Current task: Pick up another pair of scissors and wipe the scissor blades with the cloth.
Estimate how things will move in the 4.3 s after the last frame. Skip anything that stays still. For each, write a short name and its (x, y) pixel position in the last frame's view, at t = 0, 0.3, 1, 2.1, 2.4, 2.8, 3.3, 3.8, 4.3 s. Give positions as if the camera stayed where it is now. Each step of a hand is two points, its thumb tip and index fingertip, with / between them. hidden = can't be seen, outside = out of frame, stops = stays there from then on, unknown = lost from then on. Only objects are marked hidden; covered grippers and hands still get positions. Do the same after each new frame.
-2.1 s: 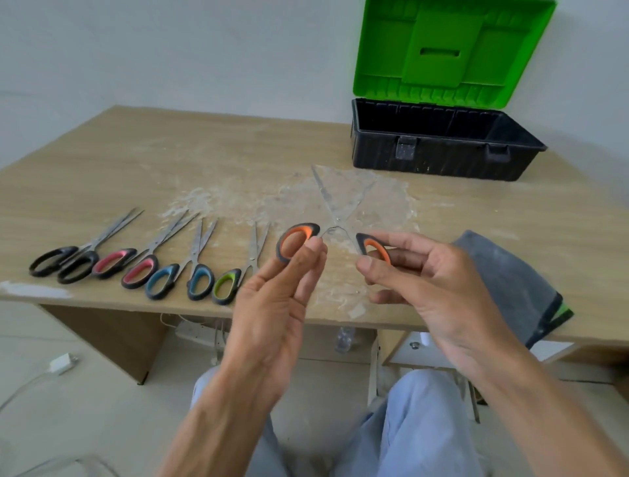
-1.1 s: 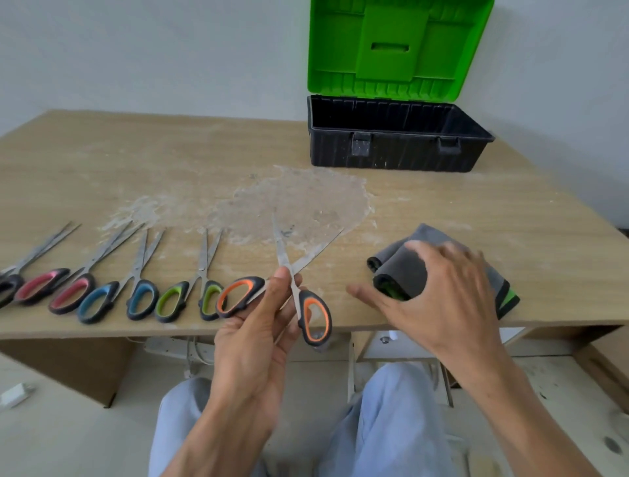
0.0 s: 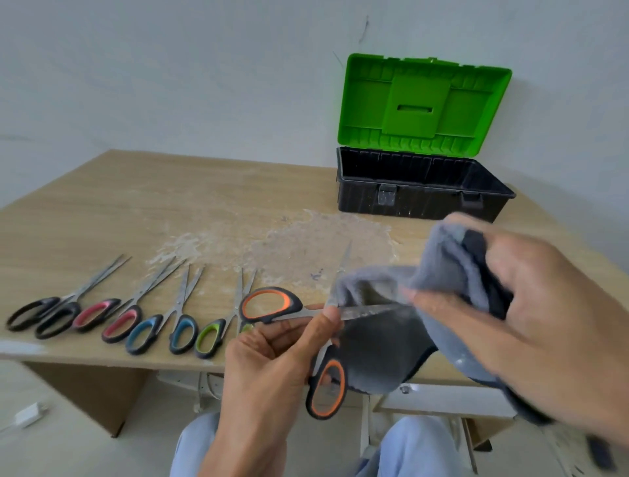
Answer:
orange and black handled scissors: (327, 312) (313, 305) (348, 343) (344, 358) (352, 360) (352, 361) (344, 358) (348, 359) (367, 366)
grey cloth with black trim: (432, 315) (377, 360) (422, 404) (443, 445) (430, 440) (438, 443) (446, 442) (423, 429) (436, 435)
left hand: (339, 313)/(343, 315) (324, 308)/(333, 307) (357, 354)/(358, 358) (353, 365)/(355, 365) (364, 371)/(365, 376) (360, 367)/(370, 380) (350, 365)/(360, 372) (358, 364)/(364, 375) (373, 372)/(373, 378)
right hand: (394, 295)/(417, 301) outside/(382, 405) (394, 322)/(382, 323) (387, 354)/(364, 367) (380, 349)/(364, 376) (393, 362)/(380, 389) (401, 356)/(388, 378) (387, 371)/(395, 395) (398, 372)/(404, 393)

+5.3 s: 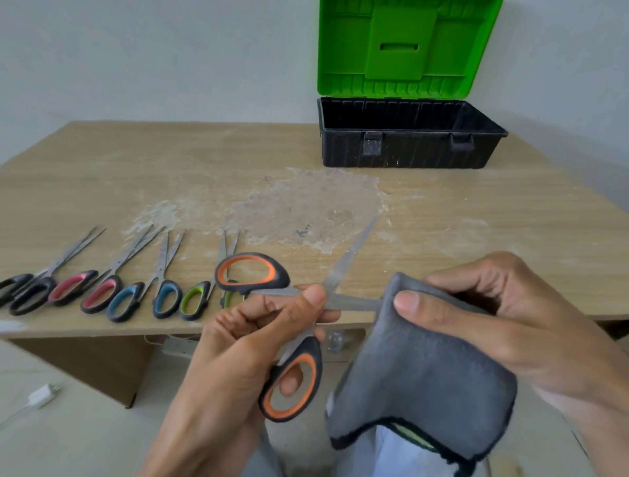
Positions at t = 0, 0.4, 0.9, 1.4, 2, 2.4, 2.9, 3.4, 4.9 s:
orange and black handled scissors: (318, 297) (343, 305) (327, 301) (318, 297) (336, 302) (332, 301) (330, 306) (327, 317) (309, 300)
grey cloth with black trim: (428, 369) (421, 365) (414, 364) (427, 364) (418, 365) (434, 360) (419, 365) (418, 378) (429, 369)
left hand: (325, 296)/(340, 316) (348, 308)/(356, 323) (332, 301)/(340, 316) (335, 304)/(333, 316) (354, 313)/(348, 320) (354, 314)/(347, 317) (349, 321)/(342, 326) (348, 326)/(342, 338) (321, 305)/(326, 319)
right hand: (410, 292)/(402, 328) (384, 305)/(382, 332) (378, 304)/(410, 352) (405, 304)/(426, 335) (396, 306)/(419, 339) (403, 303)/(411, 324) (406, 304)/(414, 324) (388, 310)/(359, 303) (411, 298)/(429, 333)

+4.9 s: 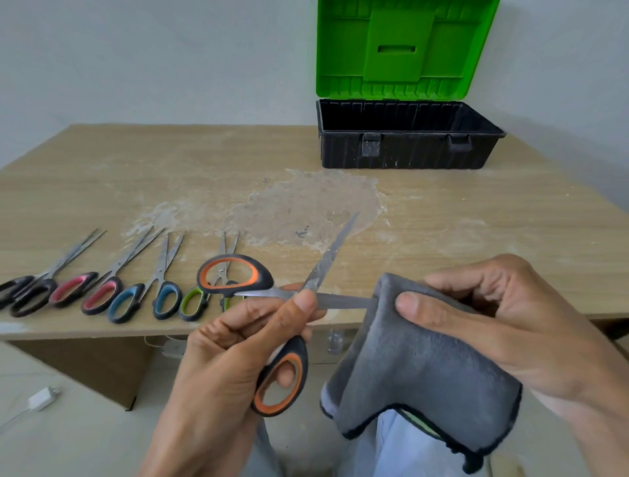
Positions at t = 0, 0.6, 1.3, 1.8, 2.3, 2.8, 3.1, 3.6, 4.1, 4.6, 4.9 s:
orange and black handled scissors: (306, 298) (335, 315) (330, 322) (302, 316) (305, 311) (305, 323) (324, 346) (345, 353) (339, 354) (345, 347) (336, 347)
grey cloth with black trim: (425, 366) (434, 378) (406, 383) (419, 394) (422, 382) (448, 325) (453, 339) (402, 392) (397, 396) (407, 389) (413, 392)
left hand: (317, 302)/(322, 317) (375, 341)/(345, 346) (354, 335)/(338, 345) (341, 319)/(314, 347) (315, 324)/(311, 351) (332, 335)/(318, 363) (341, 368)/(335, 362) (376, 374)/(376, 353) (346, 380)/(359, 331) (348, 358)/(367, 332) (340, 350)/(355, 340)
right hand: (406, 295)/(425, 330) (419, 312)/(414, 335) (380, 319)/(379, 336) (415, 325)/(385, 327) (419, 328)/(394, 330) (500, 290)/(458, 265) (466, 288)/(441, 271) (373, 333)/(360, 358) (360, 350)/(364, 363) (369, 334)/(370, 352) (393, 327)/(383, 348)

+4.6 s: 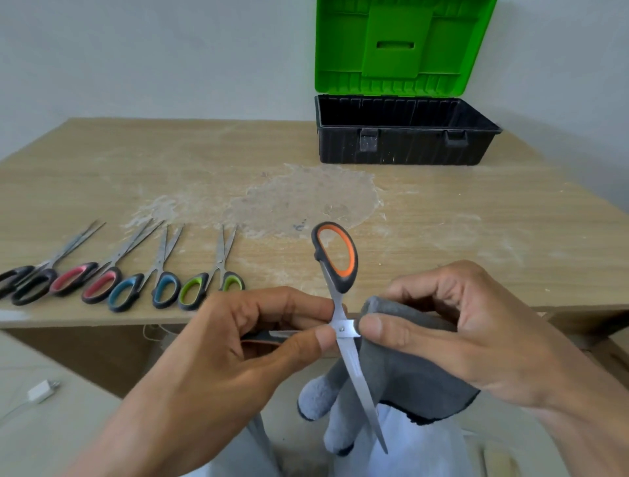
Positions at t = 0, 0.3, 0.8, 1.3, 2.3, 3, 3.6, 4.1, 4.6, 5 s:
orange and black handled scissors: (339, 329) (330, 328) (318, 335) (311, 330) (327, 321) (315, 322) (331, 342) (308, 334) (278, 316) (287, 314)
grey cloth with black trim: (398, 369) (403, 371) (394, 374) (384, 379) (397, 368) (416, 370) (383, 387) (410, 383) (432, 360) (427, 354)
left hand: (342, 338)/(360, 315) (334, 330)/(348, 321) (324, 337)/(329, 325) (319, 327)/(323, 320) (340, 325)/(342, 319) (335, 331)/(326, 322) (346, 346)/(352, 338) (324, 336)/(328, 331) (278, 322)/(282, 312) (300, 327)/(294, 302)
right hand: (362, 317)/(363, 335) (384, 309)/(376, 332) (367, 314)/(371, 335) (349, 317)/(327, 328) (389, 304)/(382, 335) (402, 300)/(387, 326) (367, 329)/(367, 357) (390, 318)/(379, 339) (446, 292)/(417, 301) (445, 288)/(410, 291)

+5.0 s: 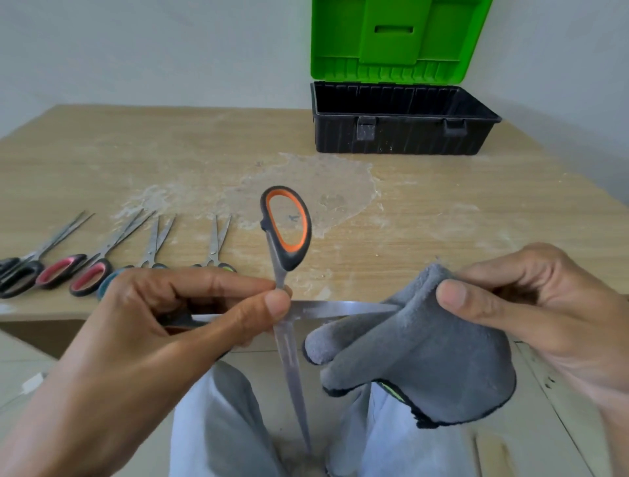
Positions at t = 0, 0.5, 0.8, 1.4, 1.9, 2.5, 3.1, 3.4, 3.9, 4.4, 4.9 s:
orange and black handled scissors: (281, 309) (298, 312) (326, 316) (321, 325) (327, 323) (319, 323) (319, 327) (333, 332) (313, 329) (313, 326) (270, 246)
grey cloth with black trim: (428, 349) (432, 341) (386, 368) (395, 371) (393, 387) (378, 377) (404, 387) (388, 384) (417, 390) (409, 383) (419, 356)
left hand: (296, 322)/(289, 296) (318, 318)/(318, 294) (343, 325)/(348, 317) (330, 321)/(339, 326) (340, 309)/(343, 323) (331, 307)/(338, 319) (330, 319)/(334, 331) (345, 324)/(349, 334) (328, 315)/(319, 330) (335, 332)/(320, 317) (268, 244)/(272, 239)
right hand: (448, 280)/(410, 284) (428, 280)/(405, 305) (375, 306)/(364, 323) (361, 294)/(367, 322) (344, 321)/(332, 326) (343, 304)/(340, 350) (363, 322)/(364, 340) (352, 336)/(371, 364) (389, 317)/(379, 341) (394, 311)/(379, 331) (424, 288)/(393, 299)

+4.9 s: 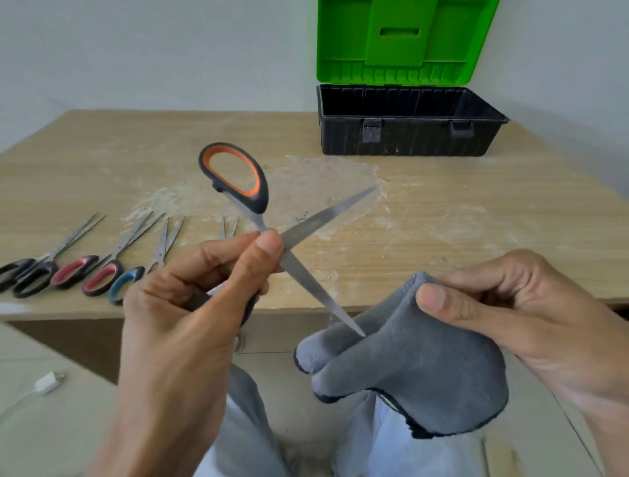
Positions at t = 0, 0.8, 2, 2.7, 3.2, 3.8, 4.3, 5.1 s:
orange and black handled scissors: (275, 247) (287, 241) (300, 278) (298, 278) (292, 284) (307, 315) (297, 332) (306, 338)
grey cloth with black trim: (423, 356) (402, 329) (394, 371) (386, 351) (386, 351) (395, 346) (390, 365) (403, 405)
left hand: (274, 245)/(278, 239) (285, 234)/(287, 227) (306, 276)/(301, 276) (292, 235)/(295, 310) (252, 271)/(295, 277) (287, 336)/(299, 306) (312, 337)/(313, 338) (323, 344)/(324, 340)
right hand: (428, 288)/(397, 299) (387, 261)/(369, 278) (379, 305)/(370, 315) (390, 294)/(370, 296) (383, 297)/(368, 287) (390, 307)/(375, 290) (383, 322)/(365, 322) (348, 325)/(334, 345)

